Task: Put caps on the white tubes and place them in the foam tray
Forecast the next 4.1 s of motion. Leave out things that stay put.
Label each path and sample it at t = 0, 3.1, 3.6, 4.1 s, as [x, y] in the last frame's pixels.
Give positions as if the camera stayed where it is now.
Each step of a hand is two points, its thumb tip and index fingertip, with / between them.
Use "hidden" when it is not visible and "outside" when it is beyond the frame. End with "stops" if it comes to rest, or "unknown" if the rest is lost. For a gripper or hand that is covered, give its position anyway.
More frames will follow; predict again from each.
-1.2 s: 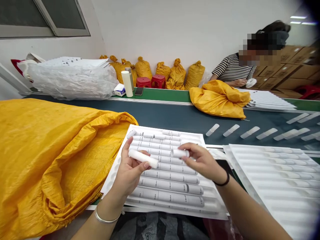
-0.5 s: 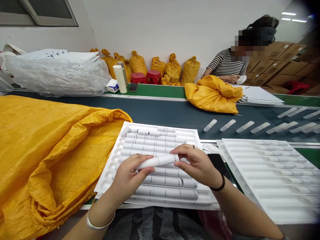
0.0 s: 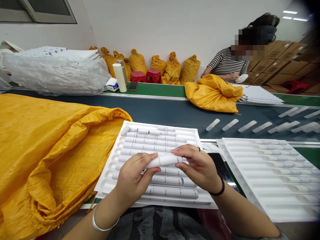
yellow woven sack of tubes: [55, 159] outside outside hidden
white plastic tube: [151, 162] [188, 130] hidden hidden
white printed cap: [170, 159] [183, 135] hidden hidden
right hand: [178, 164]/[174, 154] [47, 73]/[54, 75] unknown

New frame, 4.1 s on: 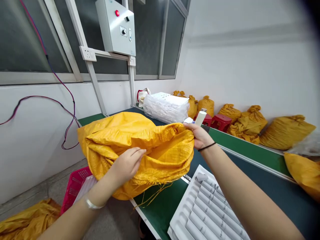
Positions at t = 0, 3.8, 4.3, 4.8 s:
yellow woven sack of tubes: [135, 152] [120, 122] [116, 126] [117, 124]
right hand: [183, 126]/[176, 127] [126, 131]/[122, 117] unknown

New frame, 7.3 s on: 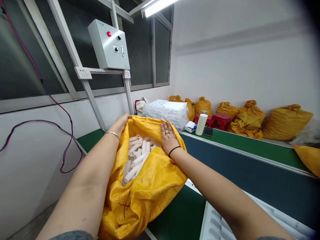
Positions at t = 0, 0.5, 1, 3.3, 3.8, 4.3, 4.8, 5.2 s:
yellow woven sack of tubes: [142, 175] [137, 175] [139, 169] [133, 168] [127, 150] [140, 165] [145, 165] [144, 160]
left hand: [130, 114]/[130, 116] [143, 119]/[138, 114] [164, 214]/[168, 203] [128, 213]/[117, 196] [119, 167]/[111, 154] [139, 215]/[136, 199] [156, 201]/[152, 195] [149, 180]/[146, 176]

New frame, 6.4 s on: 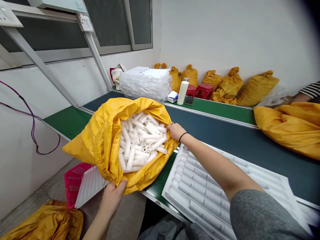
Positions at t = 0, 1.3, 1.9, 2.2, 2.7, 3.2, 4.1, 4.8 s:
white printed cap: hidden [269, 188] [278, 190] outside outside outside hidden outside
white plastic tube: hidden hidden hidden hidden hidden hidden [187, 168] [247, 191]
white printed cap: hidden hidden hidden hidden hidden hidden [258, 186] [268, 190]
right hand: [167, 132]/[168, 129] outside [271, 187]/[264, 182] [304, 197]/[295, 186] outside outside/[309, 217] unknown

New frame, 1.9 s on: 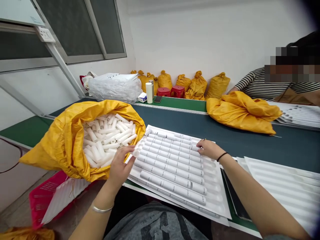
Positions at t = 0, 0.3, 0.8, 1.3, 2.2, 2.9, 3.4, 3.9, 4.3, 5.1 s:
white plastic tube: [132, 153] [173, 136] [234, 112] [227, 116] hidden [240, 134] stops
white printed cap: [196, 148] [204, 141] [214, 145] [204, 147] hidden [234, 138] stops
white plastic tube: hidden hidden hidden hidden [135, 143] [142, 136] [191, 122] [191, 126] [192, 128] [222, 134]
white printed cap: hidden hidden hidden hidden [195, 153] [198, 152] [187, 152] [189, 150] [189, 152] [218, 140]
left hand: [133, 157]/[132, 151] [158, 147]/[150, 136] [182, 154]/[176, 149] [182, 160]/[191, 150] [124, 154]/[125, 150] [136, 147]/[135, 140] [169, 157]/[172, 147] [174, 159]/[173, 143] [172, 160]/[178, 150] unknown
right hand: [199, 150]/[196, 148] [203, 146]/[201, 142] [210, 159]/[207, 149] [199, 160]/[195, 153] unknown

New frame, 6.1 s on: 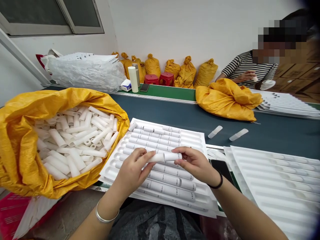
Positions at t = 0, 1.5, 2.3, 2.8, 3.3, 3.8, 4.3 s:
white plastic tube: [154, 158] [156, 161] [162, 167] [220, 120] [215, 127] [219, 130] [219, 130]
white printed cap: [173, 157] [174, 158] [173, 168] [212, 123] [209, 133] [212, 135] [212, 135]
white plastic tube: hidden hidden hidden hidden hidden [97, 165] [114, 154]
white printed cap: hidden hidden hidden [185, 159] [185, 159] [187, 159] [173, 161]
left hand: [150, 163]/[155, 152] [152, 166]/[154, 155] [153, 174]/[156, 166] [144, 170]/[145, 156] [94, 154]/[96, 150] [94, 167]/[97, 161] [116, 159]/[115, 152]
right hand: [177, 160]/[173, 152] [178, 163]/[173, 153] [175, 176]/[170, 162] [209, 124]/[211, 124] [207, 133]/[209, 138] [189, 161]/[187, 158] [175, 165]/[172, 157]

